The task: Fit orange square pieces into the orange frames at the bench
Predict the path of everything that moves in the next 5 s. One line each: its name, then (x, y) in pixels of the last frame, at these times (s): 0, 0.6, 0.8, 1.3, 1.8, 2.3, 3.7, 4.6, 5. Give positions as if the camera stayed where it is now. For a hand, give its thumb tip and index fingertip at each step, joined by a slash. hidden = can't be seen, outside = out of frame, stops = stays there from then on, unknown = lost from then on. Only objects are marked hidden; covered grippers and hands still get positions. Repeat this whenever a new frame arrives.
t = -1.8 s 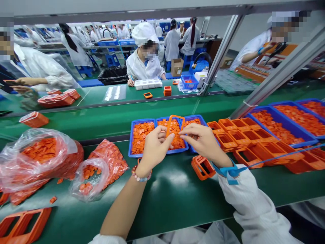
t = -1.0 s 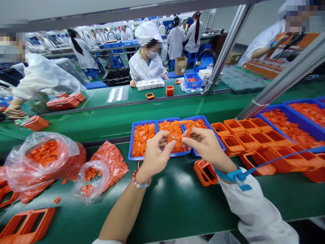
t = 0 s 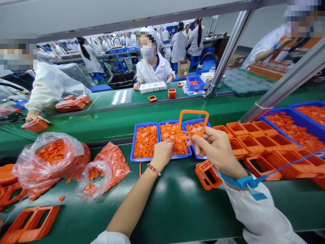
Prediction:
orange plastic frame: (192, 125) (195, 123) (196, 122) (189, 124) (185, 128) (183, 131) (182, 132) (200, 130) (198, 129)
left hand: (171, 146)/(172, 148) (172, 145)/(172, 148) (172, 140)/(173, 142) (179, 141)/(176, 141) (181, 140)/(176, 138) (180, 141)/(177, 141) (186, 145)/(180, 144) (150, 134)/(151, 129) (154, 137)/(153, 134)
right hand: (191, 136)/(192, 138) (191, 134)/(193, 136) (193, 131)/(194, 133) (188, 133)/(189, 135) (183, 137)/(182, 137) (181, 141)/(176, 140) (181, 139)/(182, 145) (187, 139)/(189, 138) (186, 139)/(187, 137)

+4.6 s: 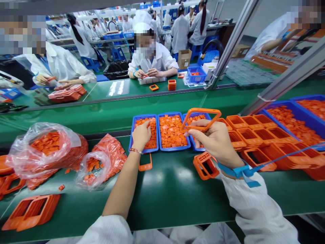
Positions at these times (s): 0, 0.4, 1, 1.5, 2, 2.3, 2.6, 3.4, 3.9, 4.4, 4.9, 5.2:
orange plastic frame: (201, 121) (200, 119) (193, 120) (185, 123) (184, 123) (182, 127) (178, 123) (179, 125) (180, 125) (180, 129) (142, 167) (141, 163)
small orange square piece: hidden hidden (158, 127) (177, 131) (177, 131) (176, 132) (176, 134) (173, 138) (173, 138) hidden hidden hidden
left hand: (149, 126)/(149, 121) (153, 129)/(151, 127) (159, 128)/(158, 128) (178, 134)/(175, 133) (180, 134)/(173, 129) (181, 135)/(171, 135) (178, 132)/(170, 135) (172, 133)/(168, 138) (172, 132)/(167, 139) (175, 132)/(171, 139) (98, 115)/(116, 123) (97, 116)/(115, 125)
right hand: (187, 129)/(189, 129) (185, 130)/(187, 128) (184, 129)/(186, 129) (179, 132)/(179, 135) (180, 134)/(177, 135) (178, 137)/(175, 138) (181, 131)/(177, 126) (191, 131)/(180, 134) (191, 131)/(180, 134) (184, 143)/(178, 136) (148, 178)/(144, 178) (146, 172)/(145, 170)

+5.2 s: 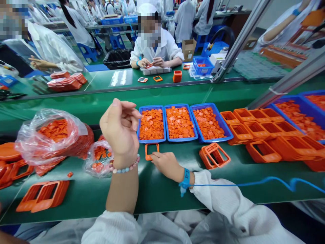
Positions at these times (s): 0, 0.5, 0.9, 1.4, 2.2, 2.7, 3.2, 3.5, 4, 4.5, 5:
orange plastic frame: (215, 155) (215, 155) (215, 155) (219, 157) (202, 112) (197, 113) (196, 115) (200, 117) (194, 118) (217, 102) (275, 84)
left hand: (118, 97)/(134, 108) (119, 98)/(137, 108) (124, 95)/(138, 108) (153, 103)/(162, 113) (193, 124)/(194, 124) (191, 124)/(192, 124) (192, 120)/(188, 124) (195, 121)/(190, 127) (192, 120)/(188, 127) (184, 114)/(187, 120) (180, 133)/(182, 128)
right hand: (153, 161)/(151, 159) (152, 160)/(151, 158) (171, 173)/(165, 163) (223, 163)/(205, 145) (210, 125)/(208, 125) (208, 123)/(206, 123) (207, 125)/(200, 127) (204, 130)/(194, 130) (194, 132)/(190, 130) (203, 118)/(204, 118) (227, 114)/(225, 113)

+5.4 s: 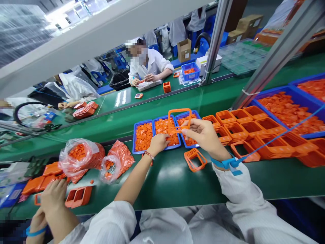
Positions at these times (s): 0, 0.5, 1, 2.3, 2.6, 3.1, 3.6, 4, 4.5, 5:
orange plastic frame: (179, 121) (176, 121) (169, 125) (156, 151) (154, 151) (158, 155) (160, 164) (163, 162) (170, 146) (165, 150)
left hand: (168, 141)/(169, 138) (168, 140)/(168, 141) (157, 136)/(158, 136) (155, 155)/(155, 149) (154, 154)/(151, 147) (149, 154)/(153, 154) (148, 138)/(149, 136) (150, 138)/(151, 138) (152, 143)/(153, 142) (159, 154)/(162, 155)
right hand: (181, 132)/(182, 129) (179, 131)/(179, 129) (171, 133)/(171, 127) (156, 156)/(159, 154) (154, 158)/(157, 156) (153, 162)/(153, 159) (155, 169)/(154, 170) (159, 167)/(156, 168) (165, 152)/(166, 153) (161, 153)/(161, 154)

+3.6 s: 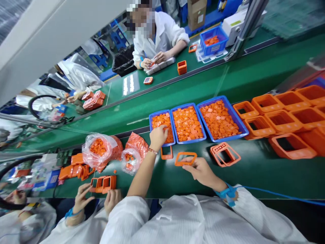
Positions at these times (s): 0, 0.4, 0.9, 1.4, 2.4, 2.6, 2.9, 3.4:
orange plastic frame: (185, 159) (189, 157) (198, 142) (193, 147) (191, 147) (192, 141) (191, 144) (187, 142)
left hand: (167, 130)/(166, 128) (168, 129)/(169, 129) (176, 138)/(175, 136) (187, 151)/(189, 151) (189, 148)/(185, 146) (187, 145)/(186, 153) (186, 145)/(187, 154) (181, 146)/(183, 157)
right hand: (182, 166)/(179, 165) (186, 164)/(182, 164) (195, 150)/(193, 149) (190, 151)/(187, 151) (189, 151)/(188, 154) (193, 144)/(190, 150) (193, 146)/(188, 152) (190, 149)/(190, 136)

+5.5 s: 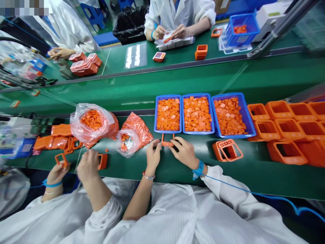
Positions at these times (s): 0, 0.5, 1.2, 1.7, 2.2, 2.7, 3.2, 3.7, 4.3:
orange plastic frame: (229, 150) (229, 150) (223, 149) (223, 150) (191, 140) (195, 132) (195, 131) (203, 131) (205, 139)
right hand: (171, 148)/(169, 141) (171, 146)/(170, 134) (220, 158)/(206, 148) (225, 157)/(218, 140) (227, 118)/(221, 119) (218, 134)/(212, 134) (213, 144)/(205, 142) (212, 141)/(210, 134) (215, 147)/(213, 145)

